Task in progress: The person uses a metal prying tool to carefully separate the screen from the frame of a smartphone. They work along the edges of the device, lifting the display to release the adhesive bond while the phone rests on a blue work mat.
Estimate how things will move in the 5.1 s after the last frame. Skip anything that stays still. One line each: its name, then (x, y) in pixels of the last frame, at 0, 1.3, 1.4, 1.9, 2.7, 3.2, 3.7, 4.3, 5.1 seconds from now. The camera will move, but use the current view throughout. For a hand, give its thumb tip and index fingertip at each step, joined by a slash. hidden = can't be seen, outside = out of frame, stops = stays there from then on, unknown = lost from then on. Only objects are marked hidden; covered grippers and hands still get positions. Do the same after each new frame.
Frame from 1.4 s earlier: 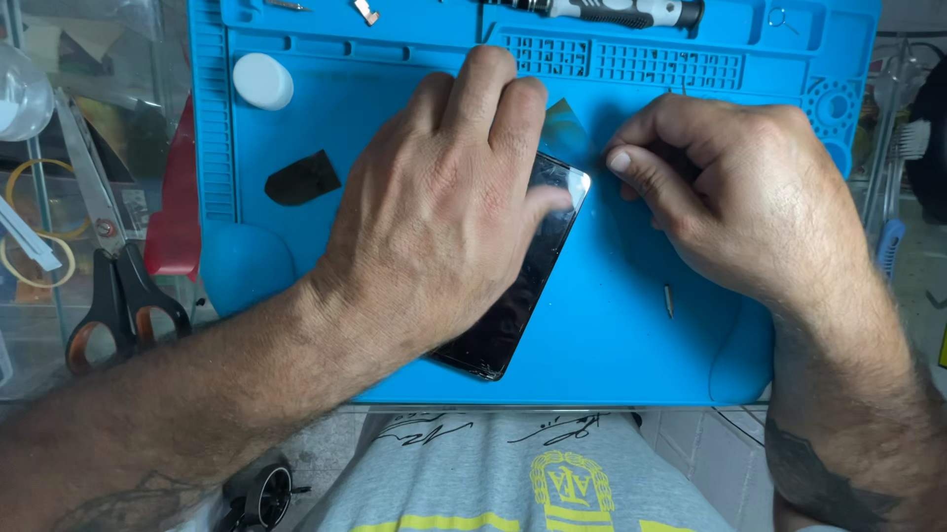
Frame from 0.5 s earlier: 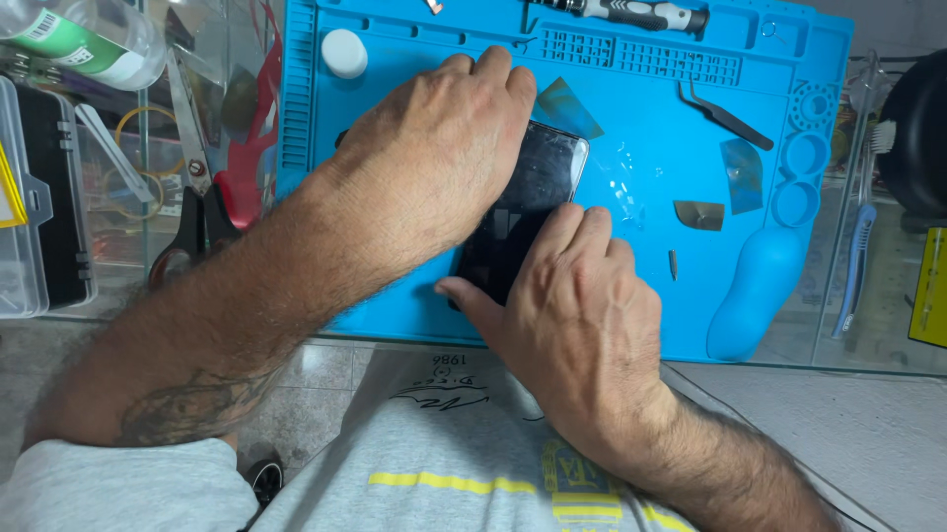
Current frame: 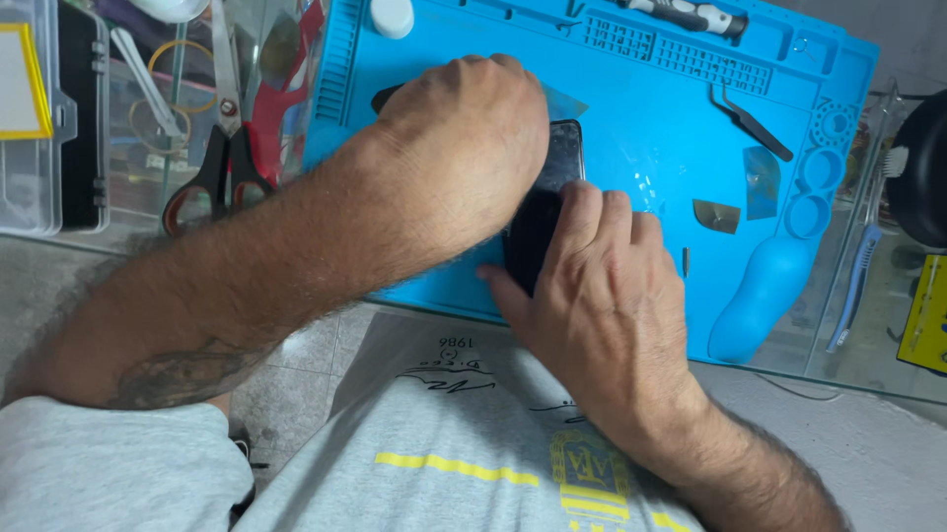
black smartphone with cracked screen: (539, 210) (525, 197) (523, 196) (526, 198) (523, 197) (533, 203) (517, 192) (491, 184) (489, 190)
thin metal prying sheet: (561, 105) (492, 181) (494, 181) (493, 170) (496, 146) (523, 137) (542, 127) (526, 110) (544, 126)
left hand: (482, 150)/(486, 148) (569, 245)/(589, 205) (571, 241)/(584, 202) (574, 243)/(585, 202) (573, 247)/(585, 204) (582, 256)/(601, 209) (563, 244)/(580, 211) (457, 187)/(460, 183) (450, 192)/(445, 212)
right hand: (484, 283)/(580, 209) (515, 147)/(477, 138) (521, 150)/(480, 141) (502, 136)/(477, 135) (475, 140)/(491, 138) (498, 140)/(520, 137) (509, 142)/(549, 133) (522, 125)/(525, 111) (527, 141)/(553, 156)

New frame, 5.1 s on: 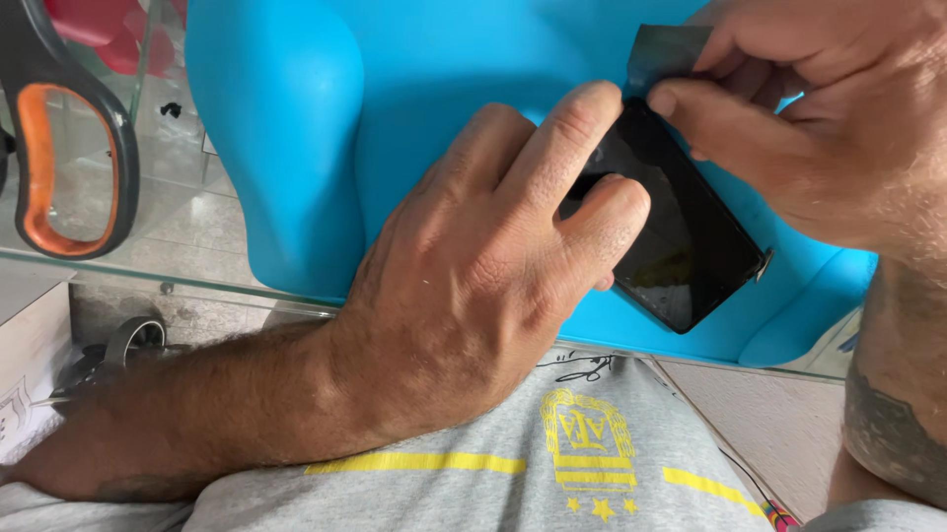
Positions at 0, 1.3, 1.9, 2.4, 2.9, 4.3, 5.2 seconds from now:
black smartphone with cracked screen: (658, 222) (668, 223) (634, 235) (616, 243) (618, 249) (607, 218) (598, 229)
thin metal prying sheet: (666, 59) (716, 99) (693, 124) (670, 129) (696, 140) (691, 164) (676, 171)
left hand: (570, 197)/(572, 244) (612, 276)/(627, 178) (558, 252)/(597, 182) (542, 176)/(582, 163) (533, 209)/(595, 171) (537, 281)/(561, 153) (548, 257)/(576, 140)
right hand: (653, 91)/(698, 131) (690, 137)/(739, 162) (670, 159)/(708, 194) (652, 170)/(698, 192) (675, 182)/(720, 213) (704, 189)/(702, 207) (666, 203)/(693, 212)

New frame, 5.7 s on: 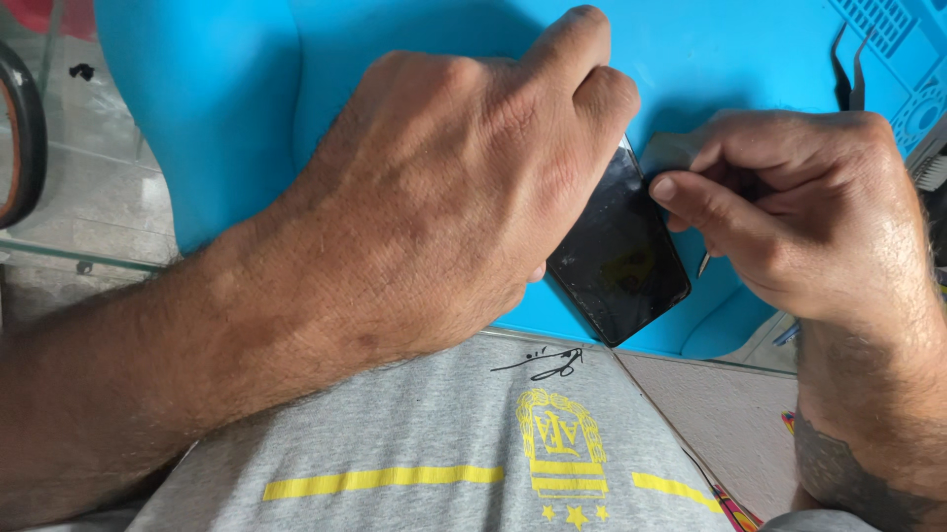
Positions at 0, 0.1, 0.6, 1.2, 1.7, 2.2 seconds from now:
black smartphone with cracked screen: (604, 233) (607, 236) (618, 244) (604, 233) (595, 225) (585, 218)
thin metal prying sheet: (669, 155) (670, 152) (685, 131) (675, 168) (659, 179) (653, 181)
left hand: (535, 227)/(561, 140) (505, 172)/(559, 151) (492, 185)/(565, 169) (511, 177)/(586, 139) (495, 206)/(575, 123) (534, 275)/(554, 129)
right hand: (655, 187)/(686, 211) (657, 183)/(690, 216) (661, 167)/(692, 204) (659, 199)/(717, 220) (655, 206)/(666, 215) (654, 209)/(702, 228)

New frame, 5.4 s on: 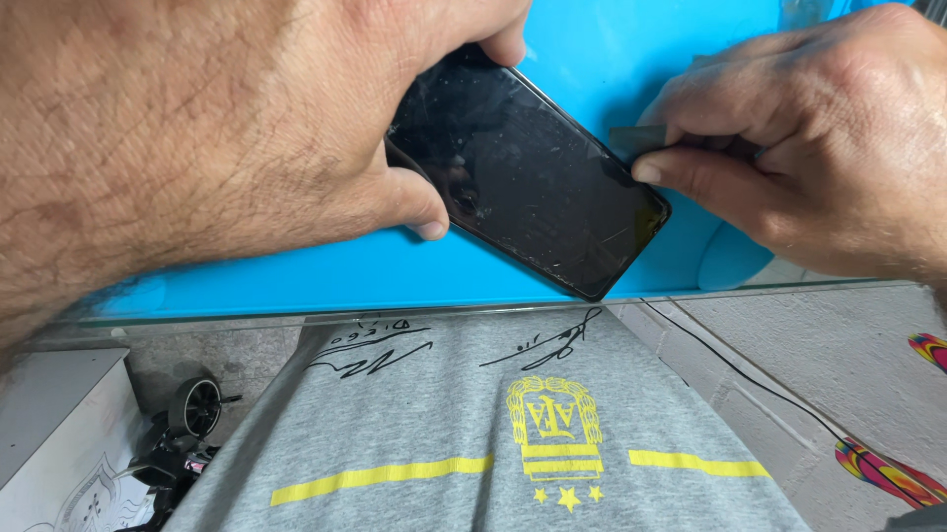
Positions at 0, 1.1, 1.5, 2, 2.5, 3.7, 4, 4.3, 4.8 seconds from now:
black smartphone with cracked screen: (521, 171) (523, 170) (545, 180) (554, 230) (569, 241) (537, 158) (518, 140) (469, 126) (491, 118)
thin metal prying sheet: (639, 142) (643, 138) (639, 113) hidden hidden (575, 4) outside outside outside
left hand: (421, 241)/(474, 61) (418, 225)/(440, 68) (428, 158)/(447, 25) (485, 62)/(566, 33) (499, 105)/outside (594, 302)/(625, 294) (578, 304)/(535, 319) (528, 378)/(506, 300) (541, 225)/(489, 38)
right hand: (630, 165)/(659, 170) (639, 158)/(671, 172) (642, 138)/(687, 155) (619, 119)/(611, 90) (654, 58)/(771, 120) (565, 56)/(604, 75) (577, 35)/(614, 72) (572, 33)/(615, 68) (609, 18)/(636, 56)

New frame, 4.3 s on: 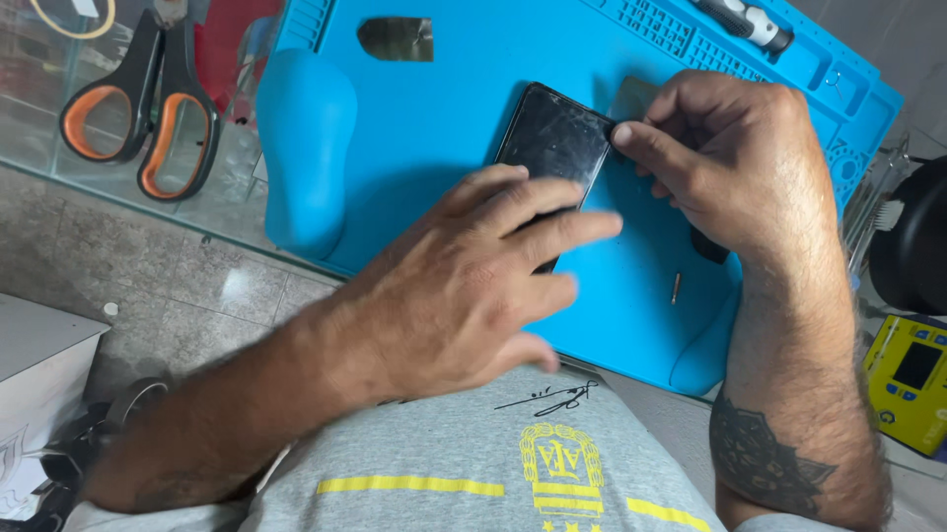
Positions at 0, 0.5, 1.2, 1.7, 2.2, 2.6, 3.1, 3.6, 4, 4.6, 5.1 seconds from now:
black smartphone with cracked screen: (542, 177) (560, 172) (574, 158) (576, 163) (571, 146) (572, 150) (571, 138) stops
thin metal prying sheet: (635, 100) (652, 104) (658, 102) (649, 96) (644, 93) (647, 93) (646, 81) stops
left hand: (552, 385)/(547, 310) (578, 263)/(577, 117) (580, 238)/(580, 112) (579, 254)/(580, 125) (585, 201)/(579, 127) (580, 207)/(581, 126) (579, 170)/(582, 124) (573, 176)/(578, 125) (575, 172)/(580, 128) (576, 166)/(575, 124) (584, 170)/(586, 128)
right hand: (618, 135)/(646, 161) (645, 129)/(661, 155) (654, 122)/(672, 145) (646, 114)/(666, 135) (641, 112)/(665, 130) (643, 110)/(670, 134) (641, 98)/(666, 129) (639, 96)/(668, 130) (637, 108)/(654, 125) (637, 110)/(667, 134) (642, 105)/(662, 134)

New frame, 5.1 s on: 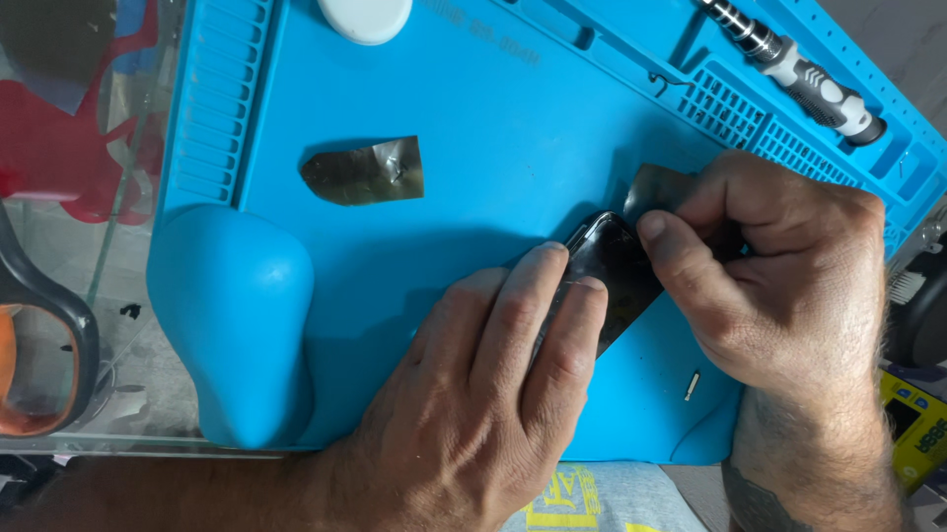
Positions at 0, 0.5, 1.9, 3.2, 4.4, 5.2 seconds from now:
black smartphone with cracked screen: (579, 304) (577, 305) (562, 294) (556, 296) (571, 300) (563, 295)
thin metal prying sheet: (657, 192) (657, 194) (671, 195) (655, 182) (670, 192) (680, 194)
left hand: (592, 349)/(596, 293) (596, 374)/(594, 292) (581, 326)/(573, 296) (569, 328)/(560, 298) (586, 338)/(573, 302) (579, 319)/(572, 296)
right hand: (655, 219)/(677, 260) (654, 225)/(683, 249) (646, 221)/(685, 239) (652, 208)/(669, 243) (649, 217)/(684, 243) (655, 215)/(706, 239)

